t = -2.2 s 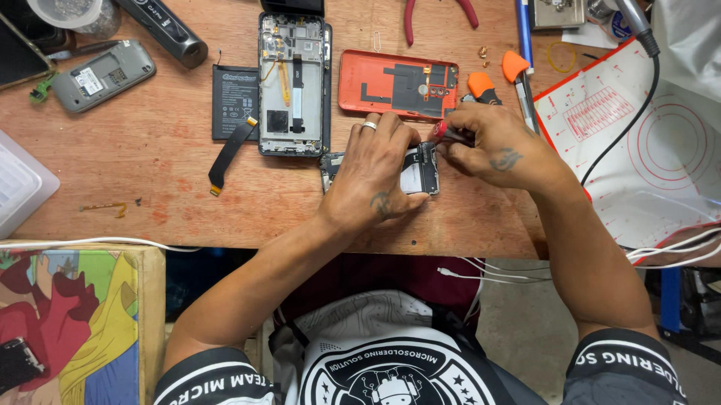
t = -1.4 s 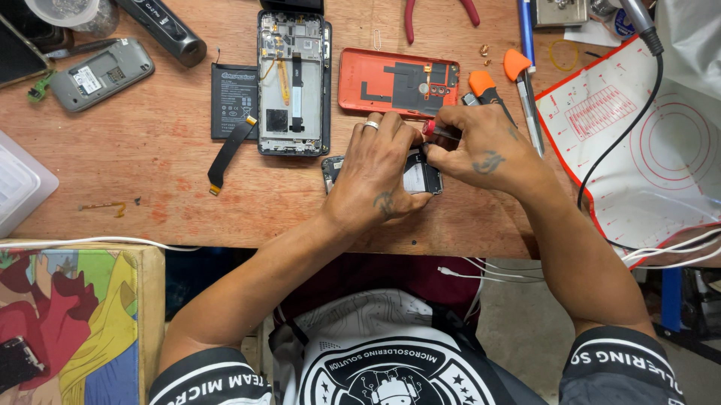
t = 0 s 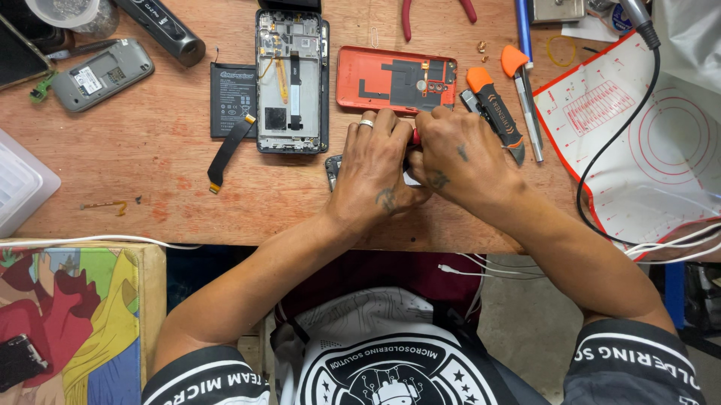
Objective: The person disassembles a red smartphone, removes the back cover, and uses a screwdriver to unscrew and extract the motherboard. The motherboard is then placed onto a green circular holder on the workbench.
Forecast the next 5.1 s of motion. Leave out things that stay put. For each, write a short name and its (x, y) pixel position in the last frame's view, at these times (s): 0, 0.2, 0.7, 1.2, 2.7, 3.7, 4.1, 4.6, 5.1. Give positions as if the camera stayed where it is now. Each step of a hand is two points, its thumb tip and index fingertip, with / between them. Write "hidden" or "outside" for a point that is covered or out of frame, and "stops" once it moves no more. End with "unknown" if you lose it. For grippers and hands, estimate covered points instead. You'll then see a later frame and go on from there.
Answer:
red-capped precision screwdriver: (416, 137) (416, 137) (425, 133) (423, 131) (468, 122) (489, 57) (458, 65) (489, 39) (496, 59)
small black speaker cover: hidden hidden hidden hidden (446, 165) (428, 77) (405, 79) stops
left hand: (424, 185)/(408, 144) (425, 184)/(410, 142) (427, 189)/(419, 134) (428, 191)/(418, 137) (433, 196)/(419, 139) stops
right hand: (415, 150)/(430, 137) (415, 152)/(431, 136) (419, 142)/(435, 134) (420, 143)/(435, 131) (443, 139)/(442, 137) (444, 54)/(449, 59) (423, 64)/(429, 60) (474, 41)/(470, 1) (483, 75)/(491, 66)

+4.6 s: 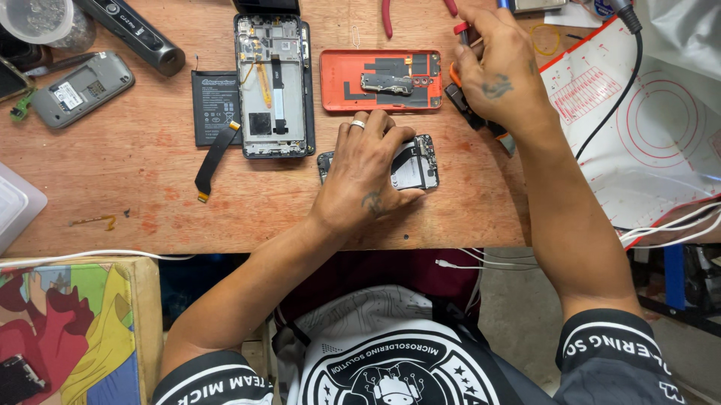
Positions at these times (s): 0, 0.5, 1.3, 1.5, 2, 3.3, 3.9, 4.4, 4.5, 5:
red-capped precision screwdriver: (467, 37) (473, 59) stops
left hand: (424, 201)/(411, 137) (422, 201)/(411, 135) (419, 200)/(413, 135) (419, 199)/(412, 136) (423, 200)/(410, 137) (422, 198)/(409, 136) (425, 195)/(409, 137) (418, 155)/(406, 140) stops
right hand: (456, 38)/outside (466, 72)/(474, 63) (454, 102)/(462, 123) (459, 97)/(463, 115) (482, 111)/(486, 128) (486, 107)/(471, 111) (486, 102)/(473, 107) (466, 135)/(463, 118) (470, 133)/(466, 116) (478, 126)/(470, 110)

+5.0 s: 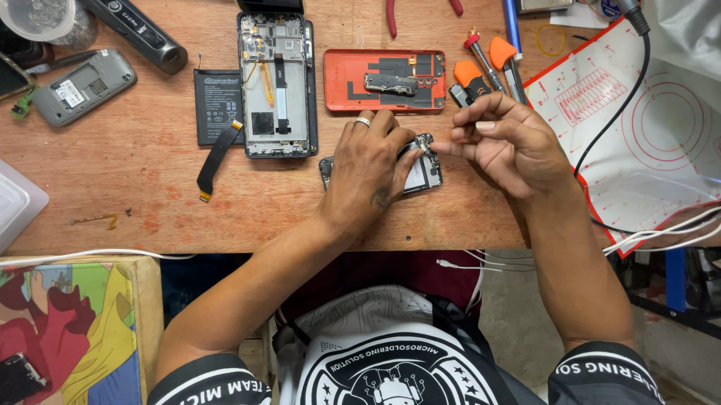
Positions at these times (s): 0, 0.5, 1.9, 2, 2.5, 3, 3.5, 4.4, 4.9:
left hand: (422, 152)/(411, 142) (418, 153)/(410, 141) (419, 154)/(413, 141) (419, 154)/(411, 143) (421, 153)/(413, 143) (419, 154)/(410, 145) (419, 154)/(411, 147) (426, 173)/(413, 141) (424, 196)/(418, 139)
right hand: (485, 127)/(476, 111) (470, 118)/(458, 105) (475, 116)/(462, 102) (473, 118)/(461, 103) (441, 143)/(450, 136) (430, 153)/(437, 151) (430, 153)/(435, 152) (435, 170)/(442, 149) (437, 166)/(455, 142)

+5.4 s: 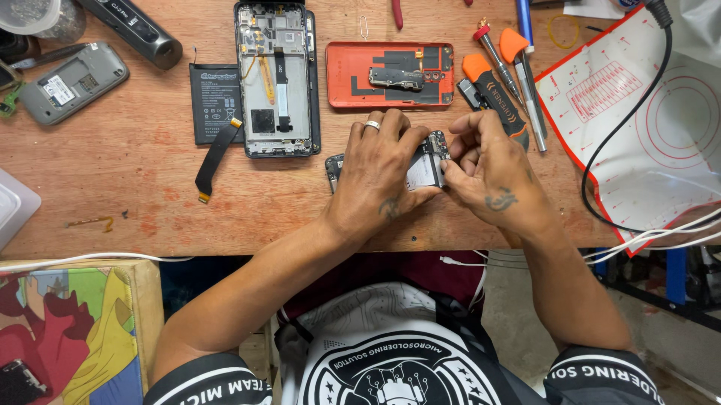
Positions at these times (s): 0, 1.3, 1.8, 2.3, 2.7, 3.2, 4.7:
small circuit board: (439, 146) (440, 147) (436, 137) (446, 137) (448, 138) (450, 146) (450, 163)
left hand: (435, 197)/(426, 135) (430, 198)/(424, 141) (433, 202)/(426, 133) (433, 202)/(425, 142) (451, 175)/(432, 123) (440, 162)/(439, 136) (438, 176)/(424, 168)
right hand: (443, 165)/(458, 132) (451, 147)/(463, 133) (443, 120)/(442, 117) (450, 112)/(446, 108) (465, 126)/(457, 118) (468, 147)/(460, 128) (472, 164)/(459, 140)

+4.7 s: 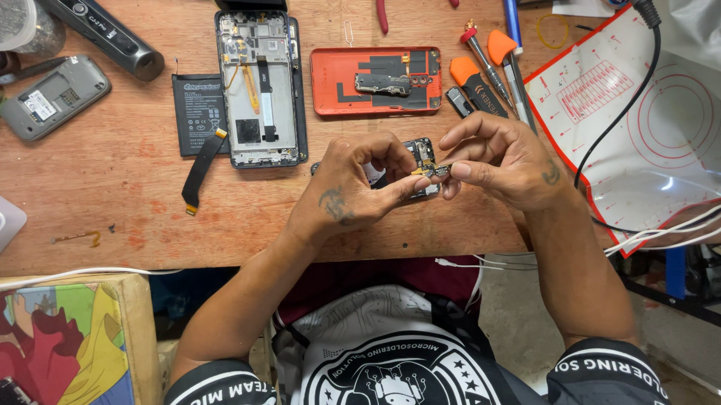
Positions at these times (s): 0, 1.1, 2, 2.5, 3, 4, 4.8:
opened smartphone with white battery: (375, 175) (365, 184) (380, 86) (377, 85) (375, 72) (386, 62) (386, 62)
small circuit board: (435, 171) (448, 111) (502, 89) (498, 84) (486, 97) (447, 111) (444, 101)
left hand: (424, 184)/(411, 176) (389, 219)/(373, 151) (394, 125)/(390, 60) (388, 123)/(381, 56) (388, 107)/(384, 42) unknown
right hand: (458, 171)/(445, 146) (469, 110)/(468, 99) (519, 86)/(526, 75) (517, 89)/(522, 77) (500, 97)/(502, 85) (460, 114)/(460, 100) (461, 114)/(460, 99)

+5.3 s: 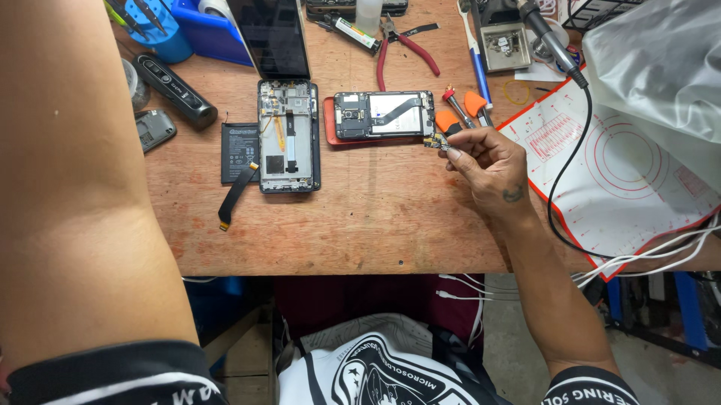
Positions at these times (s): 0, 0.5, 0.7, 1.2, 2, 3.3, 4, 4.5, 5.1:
small circuit board: (437, 142) (468, 130) (476, 126) (462, 135) (428, 212) (411, 208) stops
green circular board holder: hidden hidden (389, 137) (411, 204) (414, 200) (395, 205) stops
left hand: (283, 52)/outside (340, 122)/(296, 51) (394, 193)/(361, 130) (420, 245)/(413, 193) (419, 239)/(405, 167) (413, 241)/(365, 182) (404, 249)/(362, 199) (407, 251)/(361, 194) (384, 242)/(364, 191)
right hand: (451, 149)/(450, 140) (476, 129)/(478, 118) (483, 125)/(487, 114) (466, 138)/(468, 127) (434, 222)/(436, 209) (417, 208)/(416, 194) stops

